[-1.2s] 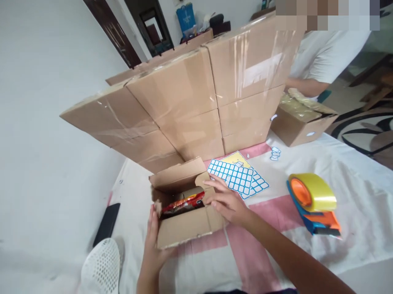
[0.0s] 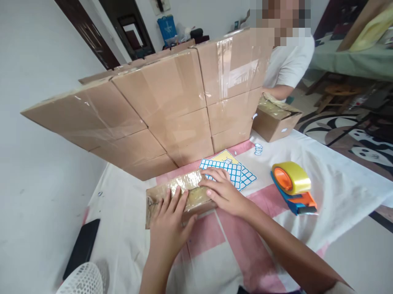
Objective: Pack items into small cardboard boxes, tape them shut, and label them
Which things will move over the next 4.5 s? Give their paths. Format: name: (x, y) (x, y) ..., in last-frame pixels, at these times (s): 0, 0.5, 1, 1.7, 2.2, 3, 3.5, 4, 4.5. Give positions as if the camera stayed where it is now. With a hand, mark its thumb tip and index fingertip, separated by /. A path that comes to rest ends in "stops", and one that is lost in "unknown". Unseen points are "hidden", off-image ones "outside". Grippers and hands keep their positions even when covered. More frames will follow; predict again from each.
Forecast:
small taped cardboard box: (181, 198) (180, 197) (187, 227) (184, 232) stops
orange and blue tape dispenser with yellow roll: (294, 187) (293, 187) (285, 203) (271, 255) (283, 225) (326, 282) (310, 275) (317, 280) (299, 266)
left hand: (192, 215)/(188, 191) (194, 210)/(188, 190) (198, 249)/(194, 230) outside outside outside outside outside outside/(248, 271)
right hand: (207, 191)/(200, 185) (303, 187)/(308, 183) (287, 206)/(283, 194) (304, 275)/(281, 264) (325, 233)/(290, 217) outside/(329, 291) outside/(319, 281) outside/(325, 288) outside/(315, 270)

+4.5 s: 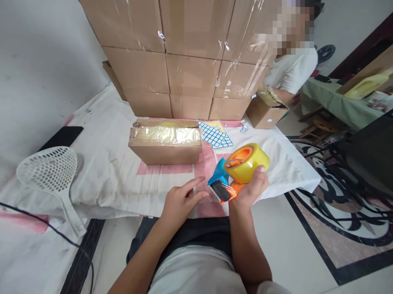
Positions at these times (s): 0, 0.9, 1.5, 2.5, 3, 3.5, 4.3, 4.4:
orange and blue tape dispenser with yellow roll: (239, 170) (225, 174) (227, 174) (232, 176) (233, 177) (230, 178) (227, 180) (227, 180)
left hand: (205, 191)/(203, 180) (209, 194)/(193, 209) (204, 192)/(192, 206) (202, 197)/(193, 213) (221, 209)/(213, 209) (223, 208)/(220, 216) (218, 204)/(217, 219) (219, 204)/(219, 219)
right hand: (262, 165)/(248, 164) (250, 161)/(231, 156) (250, 163)/(231, 160) (259, 160)/(243, 157) (261, 162)/(245, 156) (256, 161)/(238, 158) (251, 162)/(232, 160) (251, 163)/(232, 160)

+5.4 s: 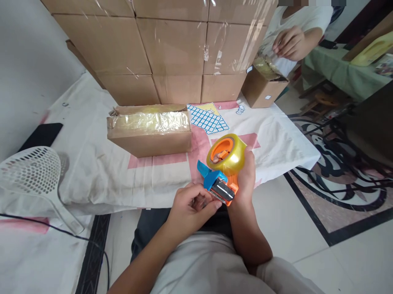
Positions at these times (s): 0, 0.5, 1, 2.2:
orange and blue tape dispenser with yellow roll: (223, 165) (240, 147) (249, 130) hidden
strip of clear tape: hidden (196, 197) (180, 169) (113, 130)
left hand: (220, 201)/(210, 208) (197, 184)/(201, 189) (190, 163)/(188, 166) (115, 162)/(107, 150)
right hand: (250, 144)/(227, 146) (260, 130)/(246, 133) (265, 128)/(269, 129) (108, 87)/(115, 95)

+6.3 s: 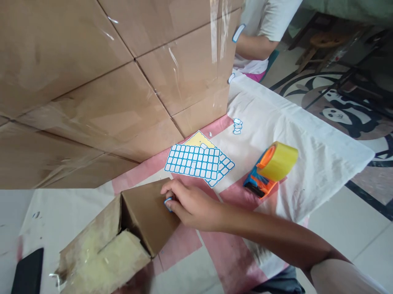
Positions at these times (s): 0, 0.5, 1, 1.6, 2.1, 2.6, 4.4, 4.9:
small taped cardboard box: (120, 241) (148, 215) (261, 120) (284, 101) (251, 76) (257, 83) stops
right hand: (168, 203)/(161, 198) (162, 255)/(164, 192) outside/(381, 116) (309, 121)/(337, 97) (262, 75)/(266, 56) (248, 53)/(241, 56) (233, 123)/(236, 117) (179, 217)/(174, 218)

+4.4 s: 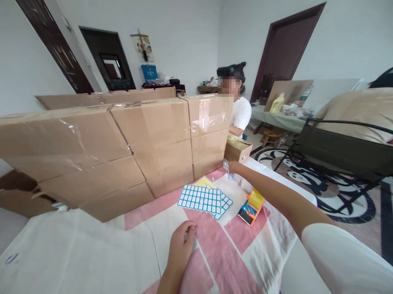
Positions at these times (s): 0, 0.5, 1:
left hand: (194, 227)/(198, 228) (113, 226)/(116, 223) (41, 200)/(43, 196)
right hand: (228, 172)/(229, 168) (188, 255)/(183, 257) (176, 254)/(181, 257)

